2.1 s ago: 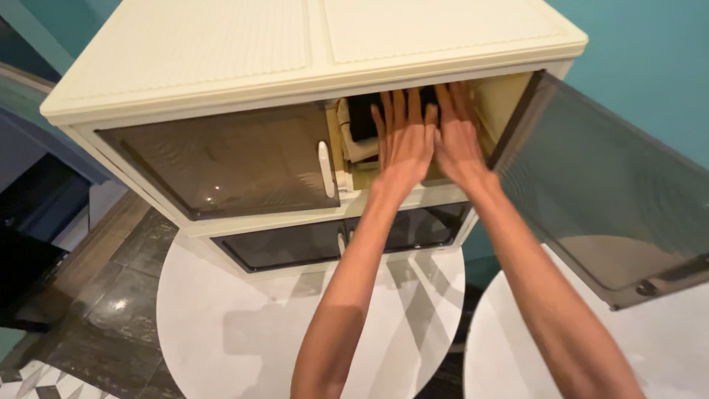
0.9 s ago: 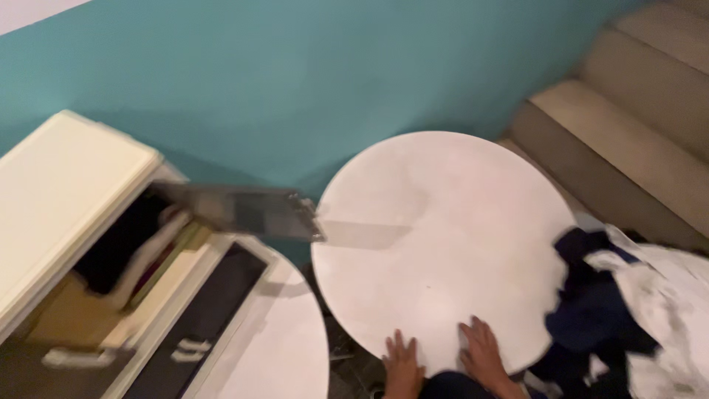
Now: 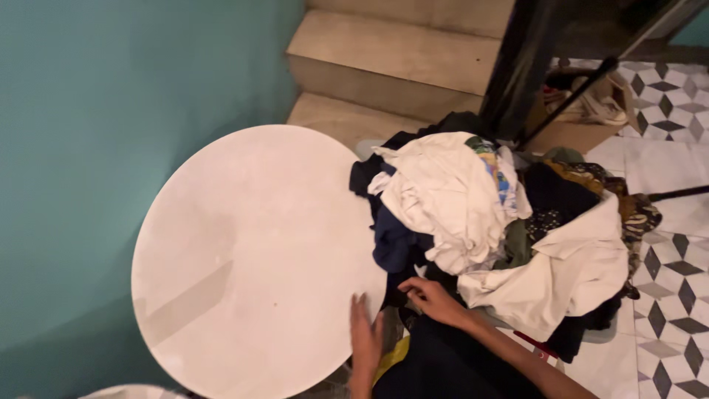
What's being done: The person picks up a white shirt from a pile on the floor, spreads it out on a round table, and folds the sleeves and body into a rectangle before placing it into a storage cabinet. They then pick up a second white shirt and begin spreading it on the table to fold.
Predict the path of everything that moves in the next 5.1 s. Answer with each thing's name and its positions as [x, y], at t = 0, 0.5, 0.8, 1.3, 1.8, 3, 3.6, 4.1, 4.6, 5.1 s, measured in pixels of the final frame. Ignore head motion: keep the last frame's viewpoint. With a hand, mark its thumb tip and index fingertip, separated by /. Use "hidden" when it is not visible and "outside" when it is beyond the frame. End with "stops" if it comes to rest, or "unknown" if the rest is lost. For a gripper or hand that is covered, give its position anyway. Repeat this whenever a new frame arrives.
white Pelita Air T-shirt: [449, 197] [449, 197] [460, 190] [448, 205] [418, 214] [336, 371] [299, 240] [313, 238] [311, 249] [255, 233]
left hand: [379, 313]/[361, 295] [457, 207]/[443, 180] [438, 215]/[430, 204] [363, 206]/[352, 201] [323, 223]/[274, 203] outside [213, 257]/[169, 257] [292, 333]/[274, 335] [273, 358]/[271, 363] [86, 312]/[68, 301]
right hand: [410, 294]/[402, 287] [502, 216]/[514, 198] [504, 199]/[507, 197] [498, 203]/[499, 191] [470, 247]/[496, 206] [509, 112]/[499, 114] [333, 145]/[327, 127] [394, 246]/[402, 220] [400, 246]/[406, 240] [352, 105]/[349, 87]

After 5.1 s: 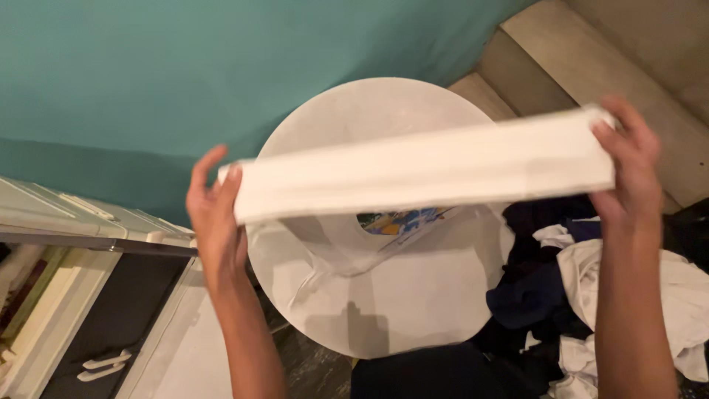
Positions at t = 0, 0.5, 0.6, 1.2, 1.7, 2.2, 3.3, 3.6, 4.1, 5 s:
white Pelita Air T-shirt: [404, 194] [386, 74] [394, 106] [382, 198] [384, 223] [382, 223] [378, 181] [379, 178] [382, 177] [388, 136]
left hand: [239, 171]/[226, 150] [124, 63]/[100, 35] [142, 130]/[117, 105] [303, 301]/[302, 293] [309, 332]/[298, 326] [303, 327]/[303, 335] [304, 238]/[297, 239] [301, 236]/[295, 235] [258, 209]/[257, 210] [211, 107]/[206, 93]
right hand: [593, 132]/[600, 109] outside [639, 35]/outside [495, 271]/[492, 260] [488, 313]/[489, 304] [498, 305]/[493, 301] [475, 225]/[481, 226] [478, 219]/[484, 216] [533, 161]/[538, 160] [573, 38]/[571, 30]

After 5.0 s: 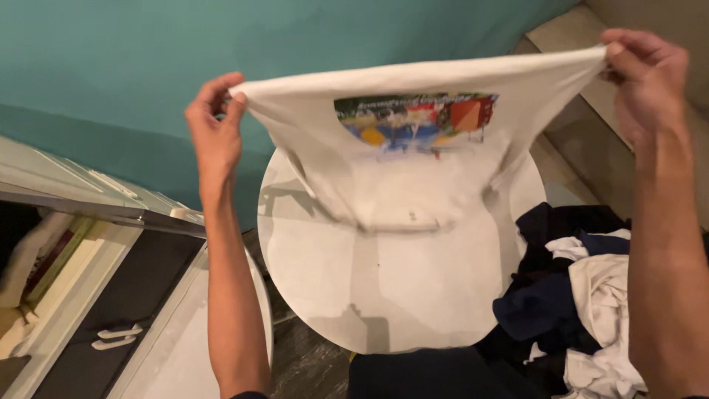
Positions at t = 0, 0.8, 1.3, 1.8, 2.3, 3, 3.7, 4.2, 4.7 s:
white Pelita Air T-shirt: [410, 135] [400, 211] [399, 211] [401, 222] [398, 224] [398, 224] [398, 219] [397, 224] [402, 216]
left hand: [244, 94]/[241, 79] [319, 275]/[314, 275] [320, 285]/[311, 282] [314, 299]/[312, 298] [326, 258]/[317, 246] [312, 223]/[293, 208] [313, 221]/[292, 206] [315, 220]/[294, 206] [329, 203]/[310, 189]
right hand: [611, 47]/[609, 40] [502, 249]/[503, 245] [497, 258]/[501, 258] [505, 272]/[509, 272] [494, 249]/[497, 238] [512, 194]/[526, 188] [526, 174]/[530, 172] [525, 194]/[531, 195] [483, 175]/[495, 157]

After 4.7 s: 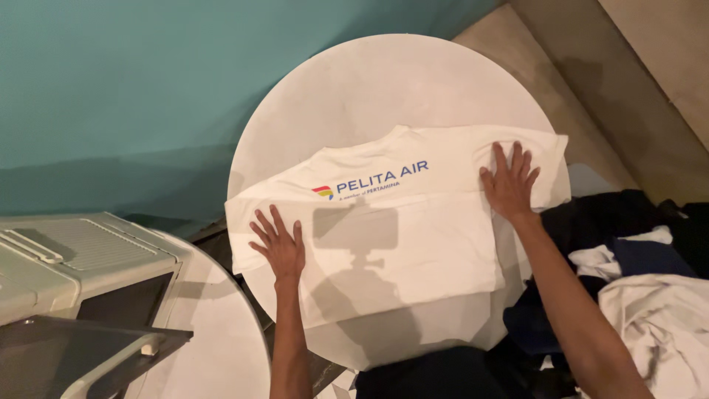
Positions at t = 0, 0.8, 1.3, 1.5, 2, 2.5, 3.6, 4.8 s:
white Pelita Air T-shirt: [388, 216] [385, 199] [384, 201] [385, 203] [389, 206] [386, 211] [389, 223] [377, 243]
left hand: [297, 223]/[271, 207] [336, 168]/[319, 144] [329, 199]/[321, 182] [335, 247]/[329, 228] [354, 263]/[330, 236] [389, 283]/[366, 252] [333, 274]/[303, 254] [249, 278]/[221, 263]
right hand: [481, 171]/[495, 146] [423, 145]/[422, 119] [433, 176]/[430, 153] [447, 228]/[445, 207] [458, 242]/[469, 211] [420, 278]/[426, 244] [456, 240]/[471, 208] [409, 293]/[420, 267]

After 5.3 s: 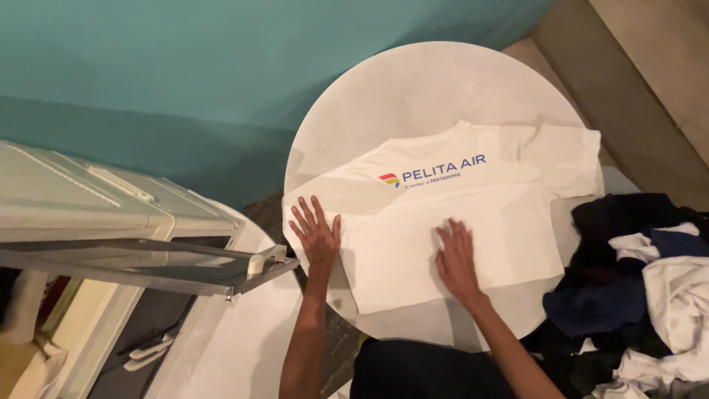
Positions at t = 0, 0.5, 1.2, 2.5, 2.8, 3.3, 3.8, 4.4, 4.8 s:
white Pelita Air T-shirt: [443, 211] [443, 210] [443, 212] [444, 210] [452, 209] [478, 206] stops
left hand: [337, 217]/[313, 198] [289, 207]/[272, 199] [291, 217]/[280, 222] [286, 202]/[276, 205] [321, 164]/[308, 164] [444, 152]/[430, 151] [474, 141]/[459, 141] [420, 150]/[416, 140] [377, 154]/[368, 160]
right hand: [442, 253]/[441, 228] [357, 315]/[345, 296] [363, 302]/[355, 280] [380, 290]/[373, 283] [402, 281]/[408, 247] [443, 269]/[446, 266] [452, 267]/[457, 262] [454, 273]/[459, 266] [458, 282]/[468, 261]

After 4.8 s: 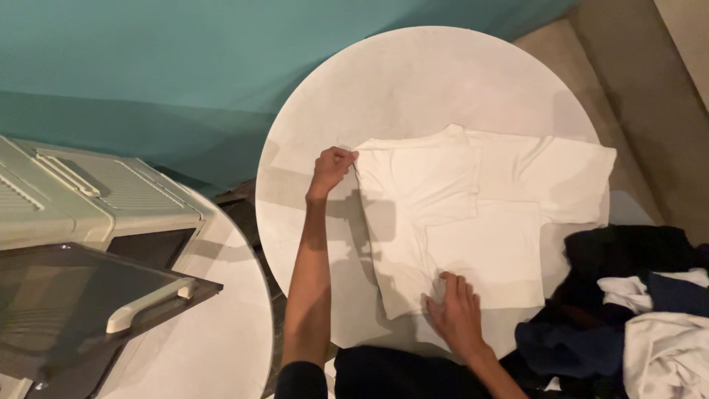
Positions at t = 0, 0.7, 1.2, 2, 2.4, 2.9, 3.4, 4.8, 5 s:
white Pelita Air T-shirt: [463, 219] [461, 222] [460, 219] [457, 219] [457, 219] [462, 224] [458, 218] [448, 229] [451, 226]
left hand: [356, 153]/[349, 158] [349, 153]/[338, 147] [381, 198]/[360, 172] [411, 210]/[409, 183] [410, 207]/[402, 177] [399, 194]/[389, 165] [404, 279]/[404, 255] [405, 314]/[400, 290] [397, 288]/[389, 265]
right hand: [425, 303]/[440, 282] [375, 328]/[370, 291] [391, 307]/[386, 277] [455, 214]/[458, 206] [451, 208]/[462, 188] [445, 190]/[459, 160] [413, 275]/[409, 250] [356, 245]/[346, 222] [367, 206]/[356, 183]

